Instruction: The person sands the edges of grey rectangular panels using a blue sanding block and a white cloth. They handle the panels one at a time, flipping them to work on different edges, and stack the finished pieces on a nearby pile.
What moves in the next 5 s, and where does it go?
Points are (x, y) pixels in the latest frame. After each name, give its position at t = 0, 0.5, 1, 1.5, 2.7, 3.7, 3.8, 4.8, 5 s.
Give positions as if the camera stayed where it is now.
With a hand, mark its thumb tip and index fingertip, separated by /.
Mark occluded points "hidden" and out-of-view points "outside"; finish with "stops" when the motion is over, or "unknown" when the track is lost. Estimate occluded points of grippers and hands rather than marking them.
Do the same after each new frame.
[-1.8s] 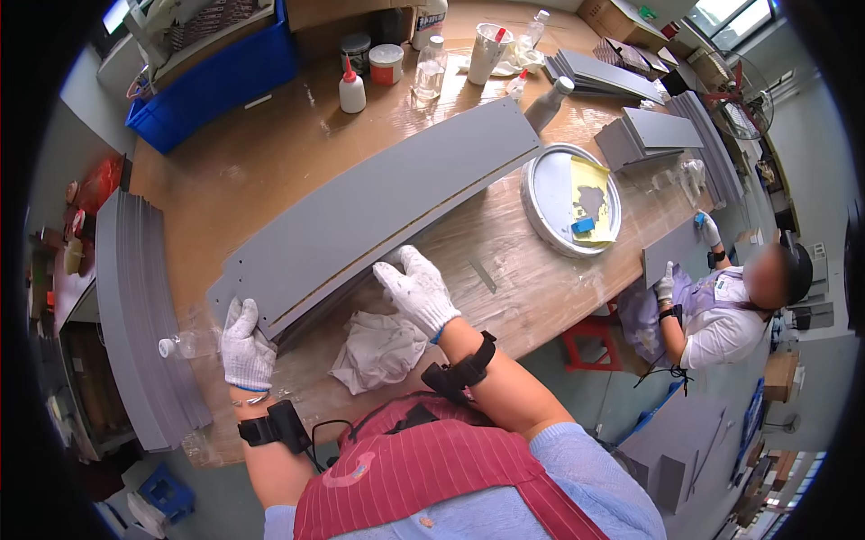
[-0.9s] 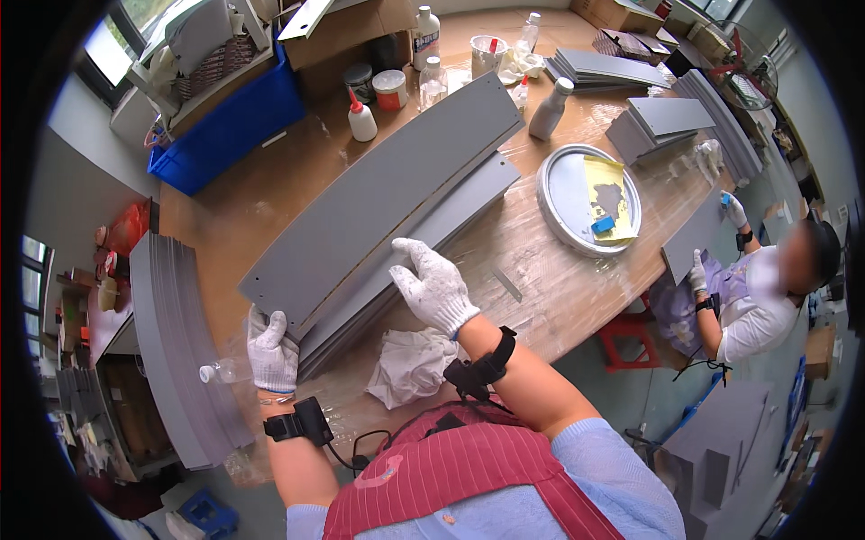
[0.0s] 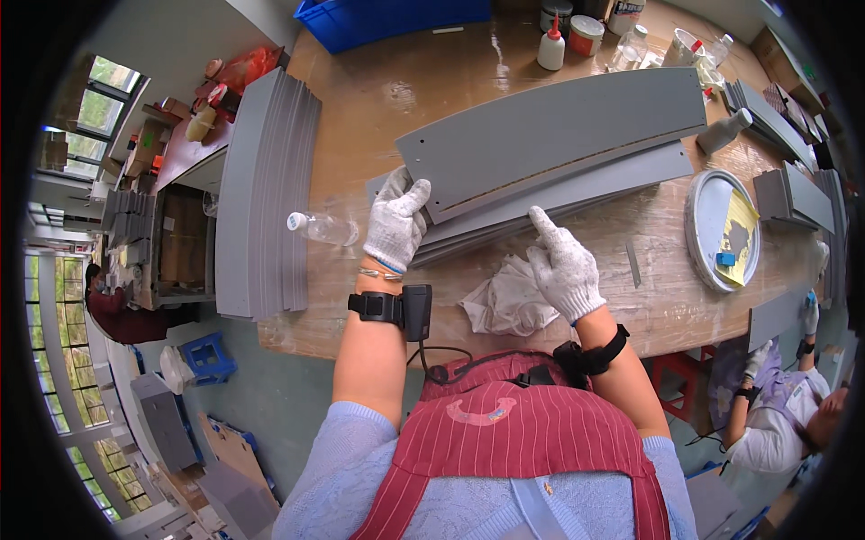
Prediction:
long grey grooved panel: (560, 132) (559, 135) (560, 130) (559, 125) (558, 141) (555, 144) (556, 144) (553, 147) (550, 152)
left hand: (425, 181)/(428, 161) (423, 183)/(428, 162) (417, 183)/(419, 164) (413, 184)/(416, 166) (421, 189)/(426, 172) (428, 197)/(435, 178) (429, 196)/(436, 179) (430, 196)/(436, 177) (435, 211)/(441, 190)
right hand: (536, 254)/(536, 211) (487, 278)/(468, 230) (464, 263)/(444, 220) (510, 245)/(510, 215) (543, 239)/(543, 228) (534, 237)/(529, 230) (534, 237)/(529, 231) (539, 239)/(533, 234) (534, 232)/(526, 237)

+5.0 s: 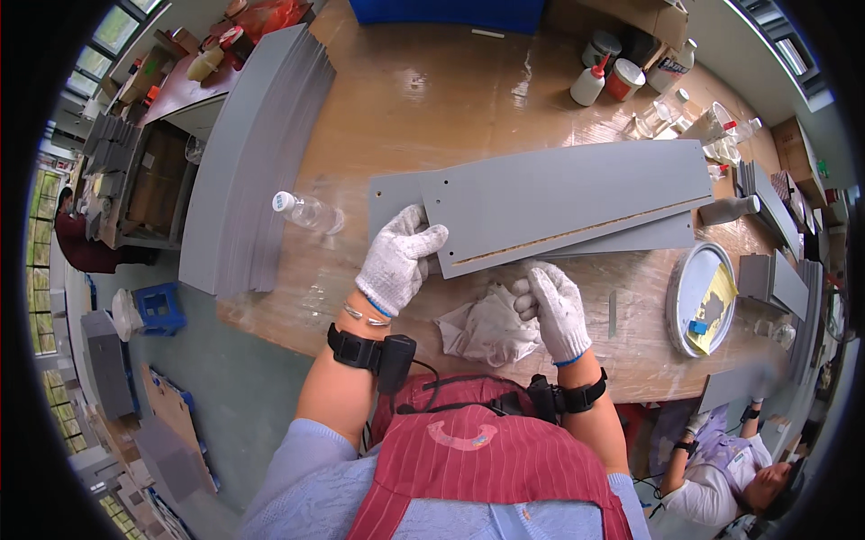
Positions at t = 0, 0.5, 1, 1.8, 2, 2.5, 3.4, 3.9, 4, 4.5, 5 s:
long grey grooved panel: (574, 200) (582, 224) (543, 201) (534, 208) (528, 201) (556, 212) (469, 235) (433, 241) (431, 244) (445, 237) (472, 217)
blue sanding block: (697, 327) (697, 327) (697, 327) (697, 327) (697, 328) (704, 333) (479, 194) (405, 177) (403, 184) (396, 232) (457, 251)
left hand: (441, 230)/(450, 207) (436, 290)/(453, 251) (391, 226)/(400, 208) (336, 219)/(358, 210) (329, 210)/(343, 202) (350, 208)/(382, 202) (410, 249)/(438, 214) (403, 258)/(435, 215) (401, 251)/(435, 211) (372, 215)/(435, 205) (418, 239)/(440, 220)
right hand: (533, 271)/(522, 272) (521, 276)/(507, 296) (529, 311)/(521, 300) (680, 341)/(682, 338) (691, 335)/(701, 333) (701, 329)/(713, 326) (483, 220)/(482, 156) (412, 195)/(389, 164) (410, 196)/(387, 165) (413, 249)/(383, 219) (461, 274)/(452, 225)

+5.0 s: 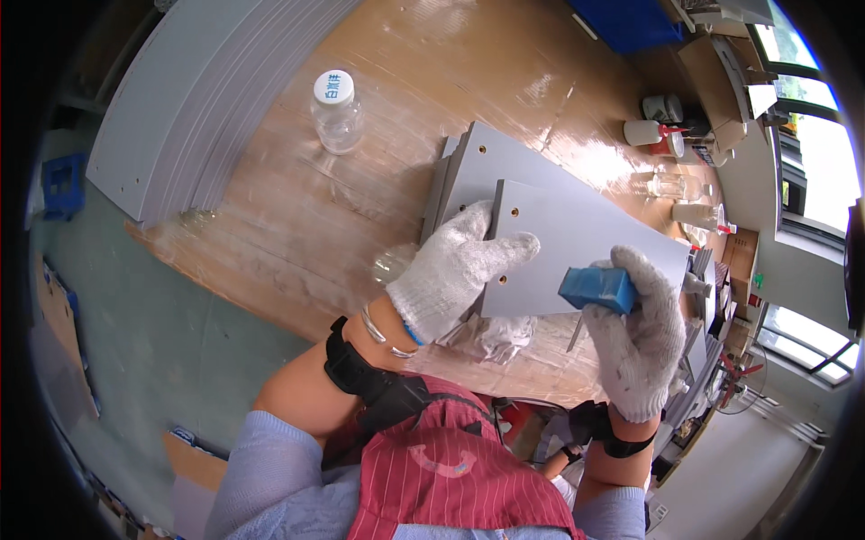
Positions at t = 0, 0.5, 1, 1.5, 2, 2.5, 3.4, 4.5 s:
long grey grooved panel: (595, 246) (602, 265) (618, 265) (555, 252) (520, 224) (519, 191) (596, 261) (588, 250)
blue sanding block: (597, 289) (570, 176) (619, 201) (692, 238) (688, 256) (679, 307) (599, 323) (582, 343)
left hand: (524, 239)/(532, 215) (520, 248)/(521, 213) (492, 243)/(482, 191) (438, 234)/(428, 181) (391, 211)/(389, 168) (372, 185)/(373, 148) (486, 217)/(489, 192) (474, 198)/(490, 197)
right hand: (581, 310)/(605, 261) (553, 186)/(567, 145) (602, 208)/(608, 187) (693, 238)/(694, 229) (689, 257)/(687, 248) (675, 306)/(680, 303) (573, 318)/(606, 315) (557, 338)/(593, 339)

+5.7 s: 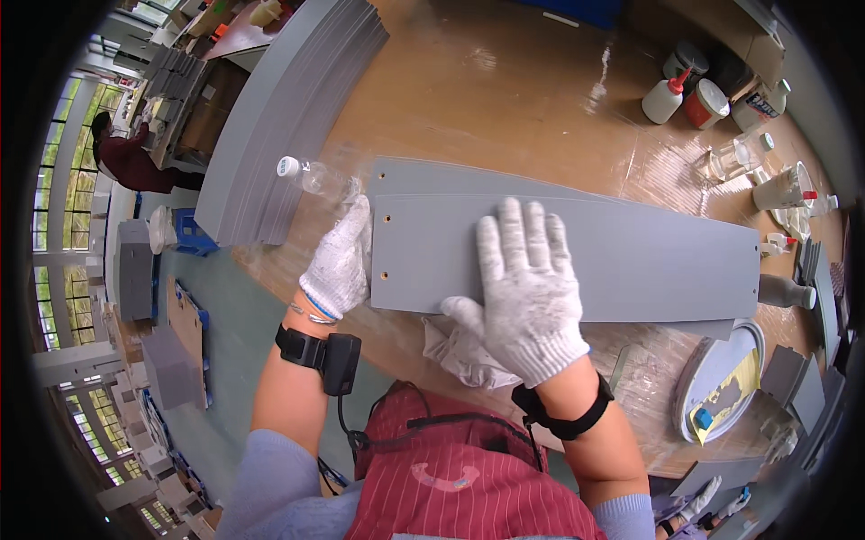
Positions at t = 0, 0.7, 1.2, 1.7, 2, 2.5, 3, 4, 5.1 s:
long grey grooved panel: (592, 259) (595, 296) (576, 243) (536, 246) (414, 224) (228, 129) (321, 1) (275, 115) (273, 115)
left hand: (363, 198)/(401, 192) (360, 290)/(390, 277) (395, 362)/(407, 324) (361, 359)/(382, 326) (234, 345)/(252, 299) (106, 230)/(106, 199) (207, 247)/(232, 216) (205, 207)/(213, 195) (206, 200)/(217, 191)
right hand: (467, 300)/(503, 234) (555, 331)/(530, 318) (515, 366)/(507, 362) (519, 324)/(513, 319) (480, 284)/(511, 189) (186, 265)/(197, 224) (156, 36)/(185, 37) (252, 150)/(278, 128) (233, 279)/(248, 252)

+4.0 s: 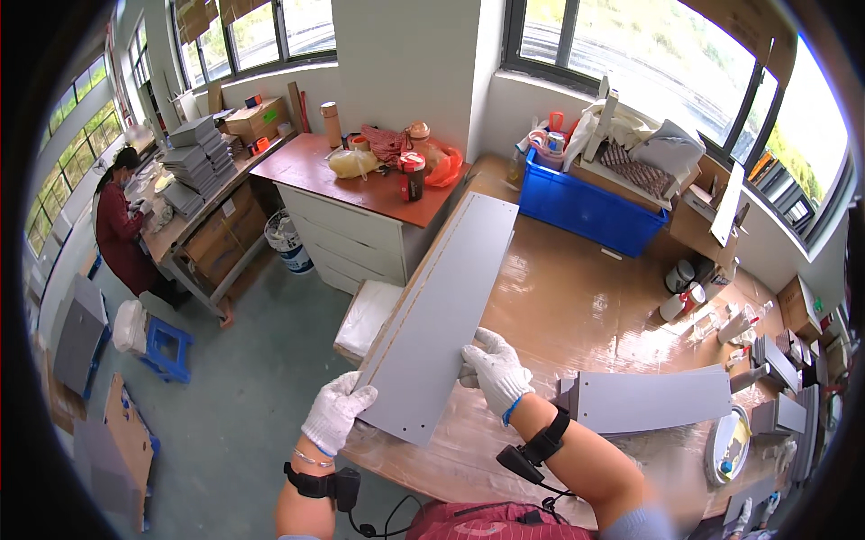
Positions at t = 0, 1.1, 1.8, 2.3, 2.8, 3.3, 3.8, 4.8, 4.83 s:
long grey grooved panel: (443, 308) (436, 307) (434, 290) stops
long grey panel: (655, 400) (655, 400) (655, 400) (622, 417) (631, 416) (621, 415) (637, 413) (649, 407) (649, 407)
white cloth: (611, 480) (611, 480) (600, 472) (611, 498) (596, 392) (718, 379) (742, 384) (585, 491) (585, 491)
left hand: (373, 388)/(377, 376) (345, 375)/(345, 365) (569, 402)/(565, 379) (560, 405)/(558, 379) (549, 394)/(545, 376) (554, 393)/(546, 373) (546, 388)/(541, 370) stops
right hand: (466, 345)/(470, 328) (433, 471)/(432, 443) (592, 486)/(608, 463) (628, 495)/(626, 484) (606, 411)/(615, 393) (699, 390)/(703, 383) (734, 385)/(737, 381) (660, 468)/(664, 463) (660, 468)/(664, 463)

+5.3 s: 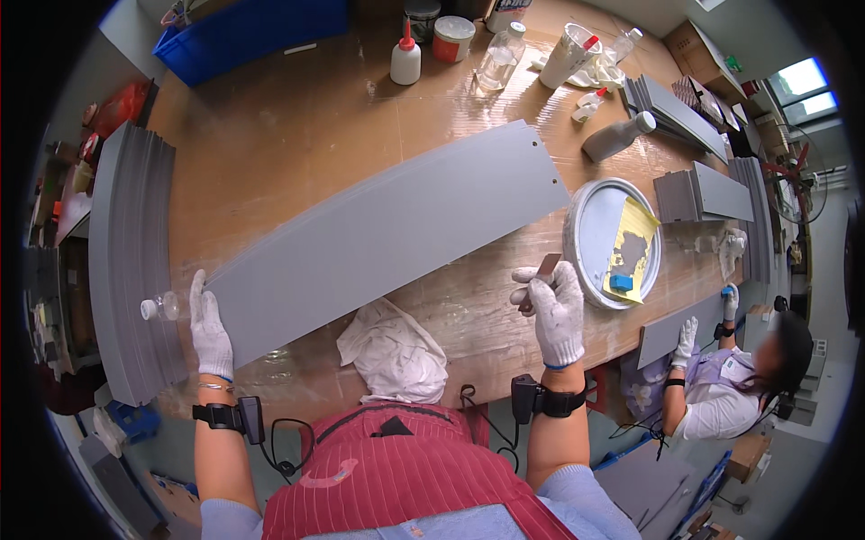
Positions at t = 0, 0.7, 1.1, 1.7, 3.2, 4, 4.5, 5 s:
thin metal scraper blade: (541, 279) (545, 172) (483, 186) (343, 274) (256, 315) (241, 309) (233, 311) (233, 319)
left hand: (206, 293)/(203, 273) (205, 296)/(202, 275) (206, 298)/(202, 276) (217, 293)/(211, 271) (234, 286)/(229, 259) (266, 368)/(235, 288) stops
right hand: (535, 277)/(532, 275) (546, 183)/(549, 169) (490, 199)/(490, 181) (364, 281)/(353, 259) (273, 328)/(256, 311) (257, 322)/(237, 307) (245, 313)/(227, 297) (242, 313)/(225, 302)

